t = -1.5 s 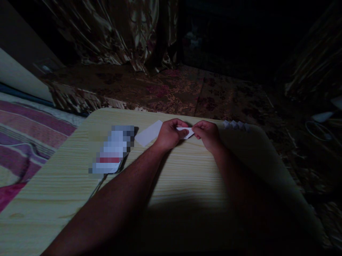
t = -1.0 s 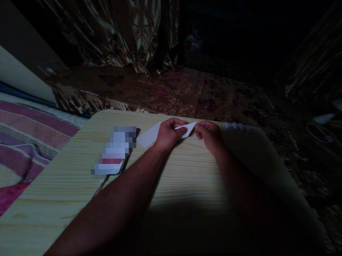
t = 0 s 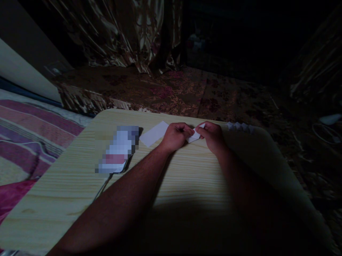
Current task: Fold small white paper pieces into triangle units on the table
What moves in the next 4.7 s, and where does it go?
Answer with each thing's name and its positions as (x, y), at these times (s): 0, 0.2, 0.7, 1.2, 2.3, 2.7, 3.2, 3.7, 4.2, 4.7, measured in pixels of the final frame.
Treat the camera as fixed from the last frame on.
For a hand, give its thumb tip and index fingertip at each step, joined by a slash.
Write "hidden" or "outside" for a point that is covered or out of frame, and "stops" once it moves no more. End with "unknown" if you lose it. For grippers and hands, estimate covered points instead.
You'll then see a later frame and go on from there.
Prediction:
partly folded white paper piece: (196, 134) (196, 135) (196, 135) (191, 122) (192, 122) (190, 121) (193, 129) (195, 132) (191, 129) (195, 128)
left hand: (194, 131)/(193, 133) (194, 132)/(194, 135) (195, 133)/(194, 134) (191, 125)/(188, 127) (193, 126)/(190, 124) (192, 128)/(190, 123) (190, 127)/(184, 115) (194, 130)/(193, 128) (192, 127)/(190, 126) (193, 126)/(191, 126)
right hand: (197, 127)/(198, 129) (196, 129)/(197, 130) (200, 126)/(201, 129) (195, 130)/(196, 125) (191, 131)/(196, 121) (194, 128)/(197, 121) (202, 123)/(202, 126) (198, 126)/(202, 125) (192, 131)/(198, 124) (200, 125)/(198, 123)

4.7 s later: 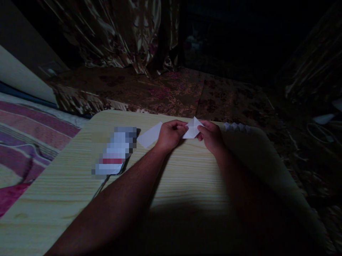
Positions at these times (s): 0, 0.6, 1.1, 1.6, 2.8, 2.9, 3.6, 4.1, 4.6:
partly folded white paper piece: (192, 129) (190, 131) (191, 133) (191, 134) (192, 138) (192, 138) (189, 128) (191, 132) (192, 132)
left hand: (190, 127)/(188, 127) (186, 127)/(187, 125) (190, 131)/(186, 127) (191, 131)/(189, 130) (194, 134)/(191, 136) (194, 134)/(190, 135) (187, 126)/(186, 127) (191, 128)/(188, 128) (191, 128)/(188, 131)
right hand: (197, 126)/(195, 124) (198, 129)/(196, 127) (194, 131)/(196, 126) (193, 131)/(195, 123) (194, 132)/(195, 132) (195, 132)/(196, 131) (197, 126)/(198, 127) (195, 128)/(197, 130) (194, 130)/(196, 131)

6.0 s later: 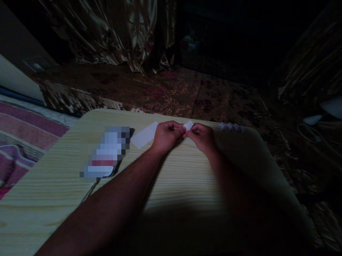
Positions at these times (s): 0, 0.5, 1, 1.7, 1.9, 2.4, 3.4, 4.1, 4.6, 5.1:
partly folded white paper piece: (188, 127) (188, 127) (188, 126) (188, 126) (187, 126) (186, 127) (187, 127) (186, 129) (185, 133) (184, 133)
right hand: (187, 132)/(190, 134) (186, 133)/(188, 135) (185, 133)/(189, 135) (188, 130)/(188, 128) (188, 130)/(187, 128) (189, 130)/(186, 130) (191, 128)/(189, 129) (191, 125)/(191, 126) (188, 127)/(190, 122) (188, 126)/(188, 125)

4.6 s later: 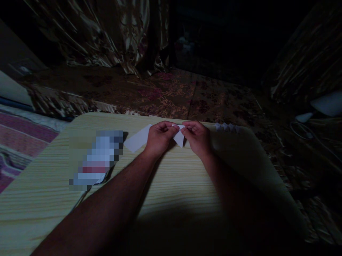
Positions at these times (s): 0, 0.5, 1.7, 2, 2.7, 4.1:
right hand: (182, 129)/(184, 124) (182, 128)/(182, 127) (183, 128)/(183, 128) (183, 129)/(183, 130) (182, 131)/(182, 132) (186, 128)/(187, 129)

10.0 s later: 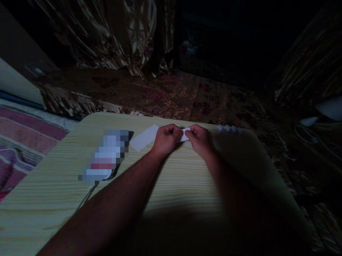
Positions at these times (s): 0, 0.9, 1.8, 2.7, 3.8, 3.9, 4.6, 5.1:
partly folded white paper piece: (184, 134) (184, 133) (182, 131) (184, 130) stops
left hand: (182, 131)/(181, 135) (182, 129)/(182, 131) (179, 129)/(176, 119) (180, 129)/(179, 126) (182, 130)/(182, 128) (183, 130)/(183, 128) (182, 129)/(182, 129) (181, 129)/(181, 132)
right hand: (186, 131)/(186, 133) (186, 131)/(188, 135) (189, 127)/(189, 128) (190, 129)/(191, 126) (191, 126)/(192, 130) (191, 126)/(192, 131) (189, 129)/(190, 130) (188, 129)/(189, 131)

